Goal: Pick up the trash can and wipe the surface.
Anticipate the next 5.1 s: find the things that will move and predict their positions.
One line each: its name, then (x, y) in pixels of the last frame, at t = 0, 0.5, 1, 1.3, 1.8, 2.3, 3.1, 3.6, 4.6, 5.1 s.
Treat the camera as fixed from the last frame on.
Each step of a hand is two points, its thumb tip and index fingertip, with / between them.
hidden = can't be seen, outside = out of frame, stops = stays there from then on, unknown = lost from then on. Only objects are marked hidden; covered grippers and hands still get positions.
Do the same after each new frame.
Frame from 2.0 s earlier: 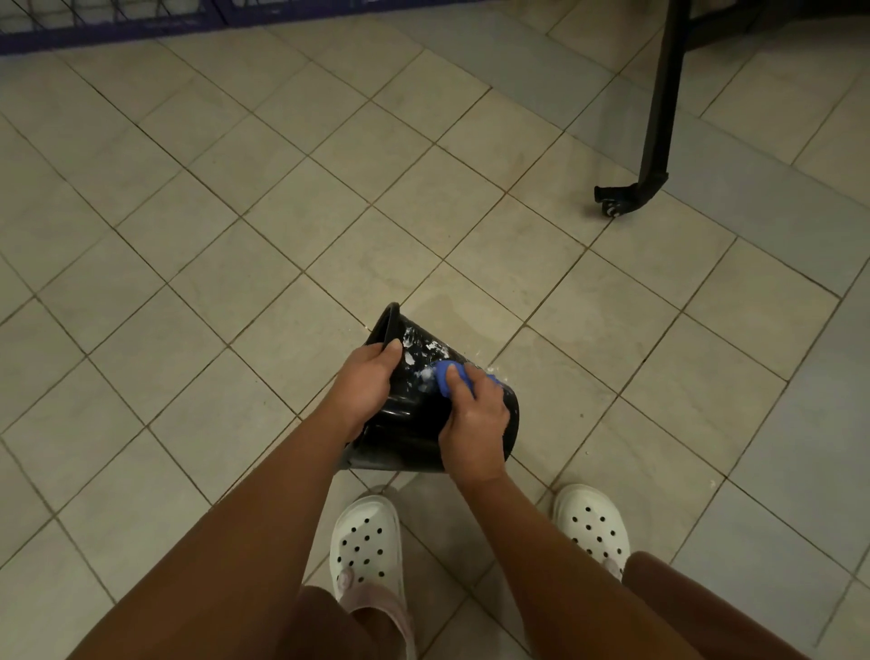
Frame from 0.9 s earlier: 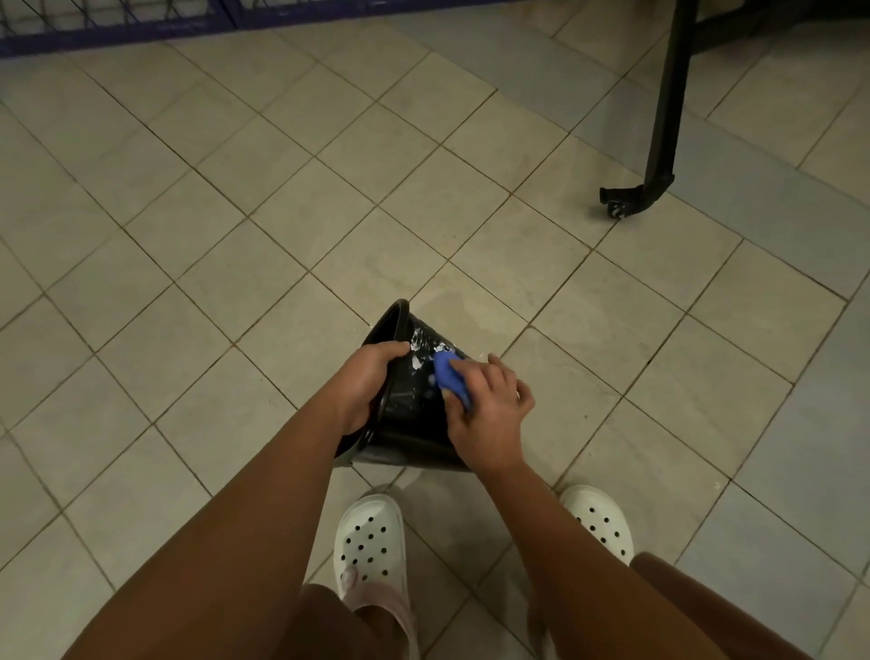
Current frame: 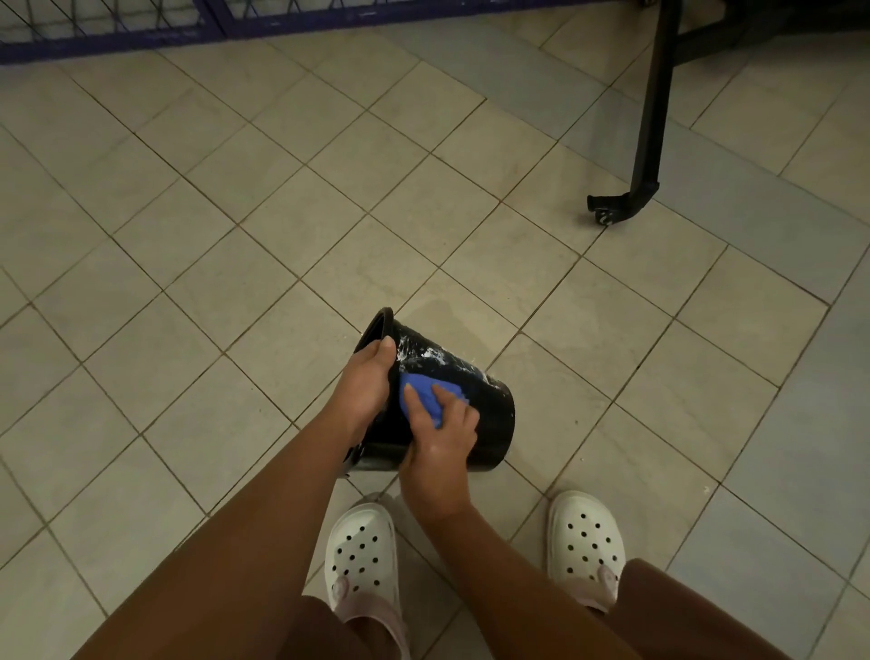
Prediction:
blue cleaning cloth: (428, 396) (432, 380) (456, 377) (439, 377) (452, 371) (445, 388) (441, 372) (442, 382) (410, 404) (453, 398)
left hand: (388, 333)/(409, 356) (389, 339)/(409, 359) (387, 332)/(407, 346) (382, 332)/(403, 346) (387, 329)/(409, 345) (381, 332)/(404, 353) (379, 329)/(403, 349) (383, 331)/(407, 349) (373, 332)/(398, 354) (368, 334)/(394, 349)
right hand: (419, 440)/(410, 384) (421, 427)/(426, 370) (440, 432)/(453, 372) (427, 432)/(435, 373) (438, 427)/(448, 366) (431, 446)/(438, 382) (423, 429)/(437, 365) (422, 433)/(434, 377) (401, 457)/(391, 397) (453, 428)/(458, 387)

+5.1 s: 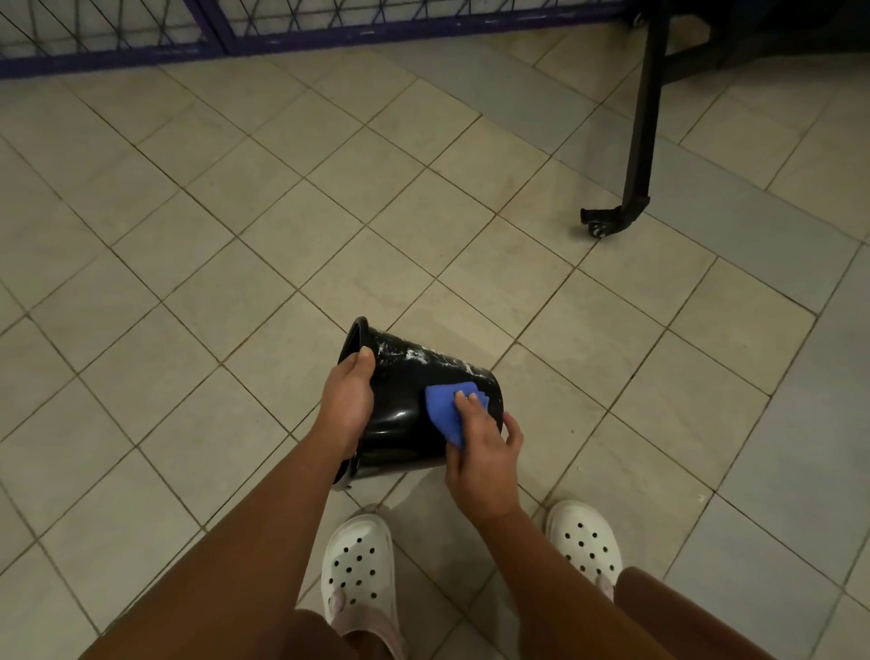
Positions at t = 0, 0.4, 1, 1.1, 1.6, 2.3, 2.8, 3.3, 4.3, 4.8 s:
black plastic trash can: (413, 408) (408, 410) (406, 406) (408, 405) (409, 408) (417, 402) (415, 404) (417, 407) (419, 404) (417, 433)
blue cleaning cloth: (450, 408) (428, 375) (433, 391) (432, 394) (445, 398) (441, 406) (428, 393) (400, 390) (421, 376) (407, 410)
left hand: (366, 345)/(391, 360) (365, 346)/(391, 356) (371, 350)/(396, 361) (372, 349)/(397, 359) (364, 346)/(385, 354) (378, 343)/(401, 352) (374, 344)/(397, 351) (373, 348)/(396, 361) (379, 341)/(414, 363) (368, 346)/(399, 385)
right hand: (450, 438)/(455, 397) (444, 351)/(438, 347) (417, 407)/(435, 367) (407, 419)/(441, 363) (450, 434)/(433, 389) (420, 426)/(425, 402) (416, 423)/(413, 390) (388, 437)/(384, 387) (405, 418)/(411, 364) (391, 444)/(391, 403)

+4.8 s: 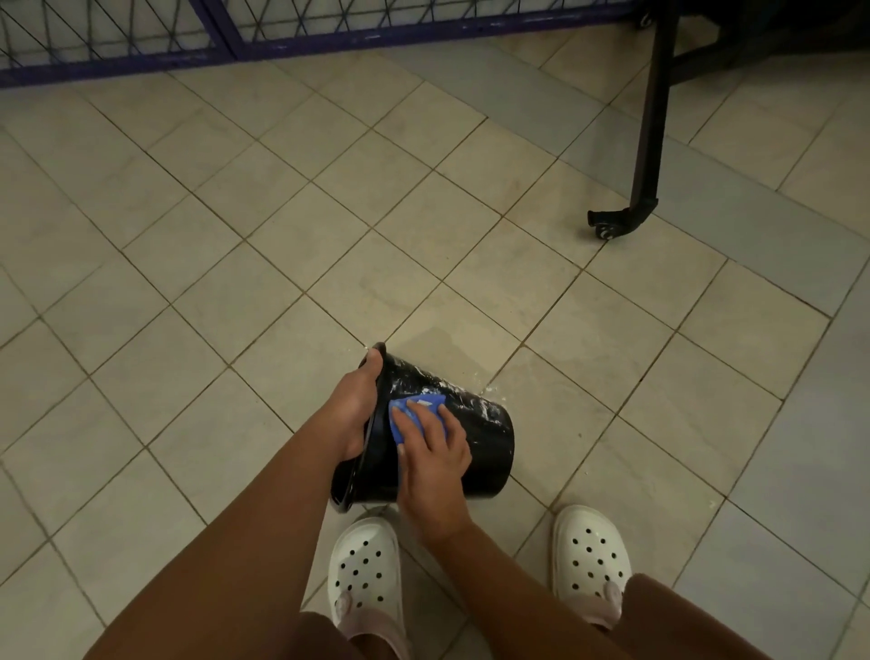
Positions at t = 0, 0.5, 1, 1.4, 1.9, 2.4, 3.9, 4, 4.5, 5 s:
black plastic trash can: (424, 435) (430, 420) (436, 425) (427, 420) (426, 423) (414, 424) (420, 414) stops
blue cleaning cloth: (415, 412) (418, 398) (421, 380) (429, 397) (417, 391) (447, 388) (429, 392) (479, 393) (508, 413) (475, 407)
left hand: (375, 348)/(407, 388) (379, 342)/(417, 374) (384, 345)/(423, 375) (377, 342)/(409, 371) (376, 344)/(404, 373) (367, 341)/(389, 367) stops
right hand: (398, 447)/(399, 406) (391, 449)/(398, 391) (399, 424)/(399, 371) (399, 445)/(412, 382) (396, 441)/(402, 377) (437, 417)/(445, 365) (405, 433)/(420, 375) (459, 420)/(479, 373) (478, 436)/(503, 389) (449, 436)/(472, 385)

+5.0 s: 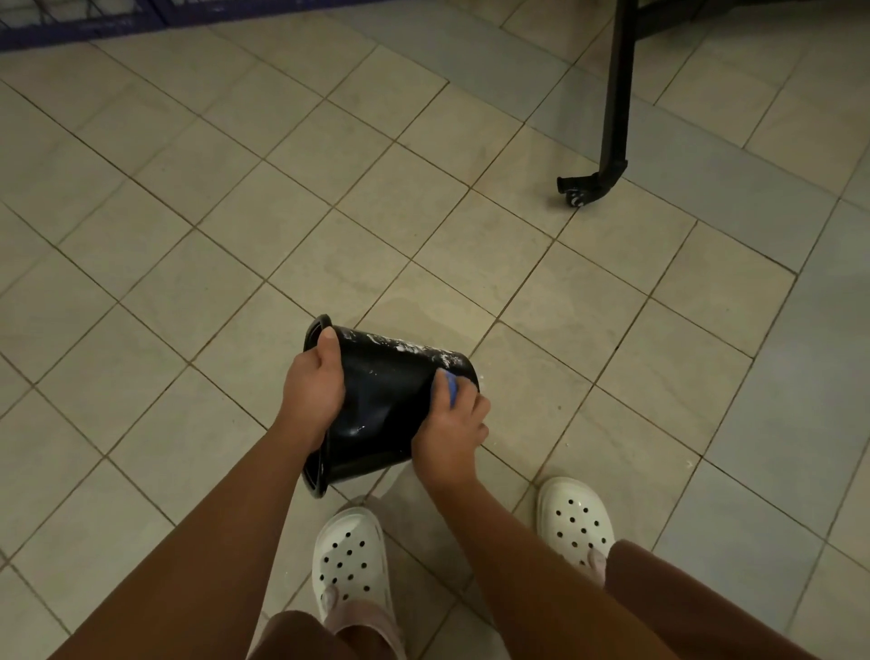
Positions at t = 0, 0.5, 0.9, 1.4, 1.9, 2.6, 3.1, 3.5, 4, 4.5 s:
blue cleaning cloth: (450, 388) (463, 366) (466, 366) (483, 371) (448, 372) (476, 382) (468, 369) (472, 369) (460, 387) (448, 407)
right hand: (425, 420)/(445, 366) (447, 396)/(454, 350) (453, 395)/(456, 350) (465, 397)/(467, 357) (431, 403)/(435, 357) (450, 408)/(462, 368) (454, 398)/(450, 365) (460, 400)/(458, 368) (482, 413)/(482, 393) (432, 409)/(458, 388)

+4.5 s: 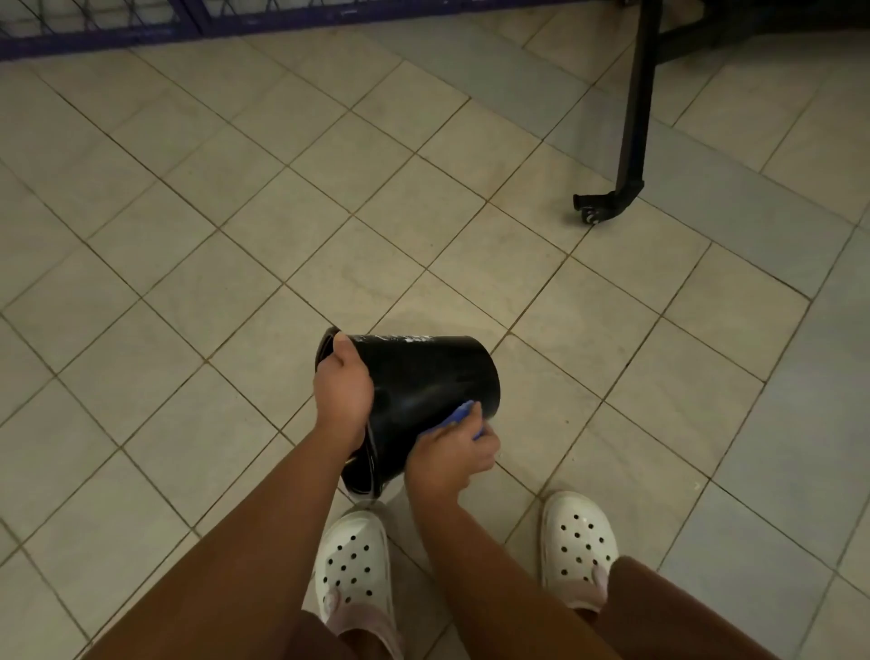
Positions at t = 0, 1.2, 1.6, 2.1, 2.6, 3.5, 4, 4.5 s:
black plastic trash can: (408, 397) (402, 410) (398, 413) (402, 418) (401, 413) (393, 412) stops
blue cleaning cloth: (458, 416) (487, 384) (484, 406) (483, 415) (464, 409) (463, 407) (466, 401) (451, 400)
left hand: (337, 332)/(360, 351) (343, 339)/(366, 359) (342, 325)/(363, 355) (344, 334)/(364, 370) (354, 335)/(363, 377) (343, 337)/(360, 373) stops
right hand: (443, 417)/(469, 398) (474, 411)/(485, 369) (463, 448)/(477, 395) (459, 454)/(475, 404) (445, 448)/(455, 401) (458, 447)/(455, 400) (458, 444)/(459, 394) (448, 440)/(445, 392)

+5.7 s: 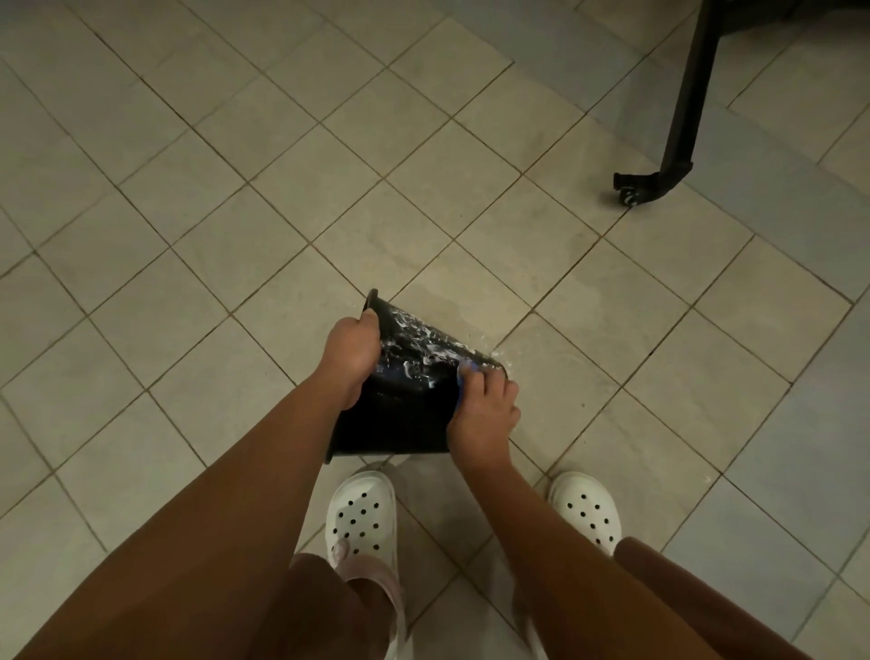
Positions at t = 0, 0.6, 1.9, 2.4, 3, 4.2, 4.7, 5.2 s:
blue cleaning cloth: (466, 373) (423, 365) (409, 368) (406, 362) (410, 359) (429, 353) (426, 349) (460, 380)
left hand: (365, 309)/(381, 335) (374, 315)/(394, 338) (382, 317)/(400, 338) (382, 316)/(402, 336) (375, 314)/(394, 329) (385, 313)/(411, 335) (383, 314)/(410, 334) (372, 327)/(392, 339)
right hand: (458, 413)/(462, 372) (426, 406)/(424, 361) (417, 391)/(406, 346) (411, 385)/(403, 343) (401, 403)/(402, 348) (434, 370)/(433, 332) (418, 377)/(421, 333) (450, 421)/(451, 370)

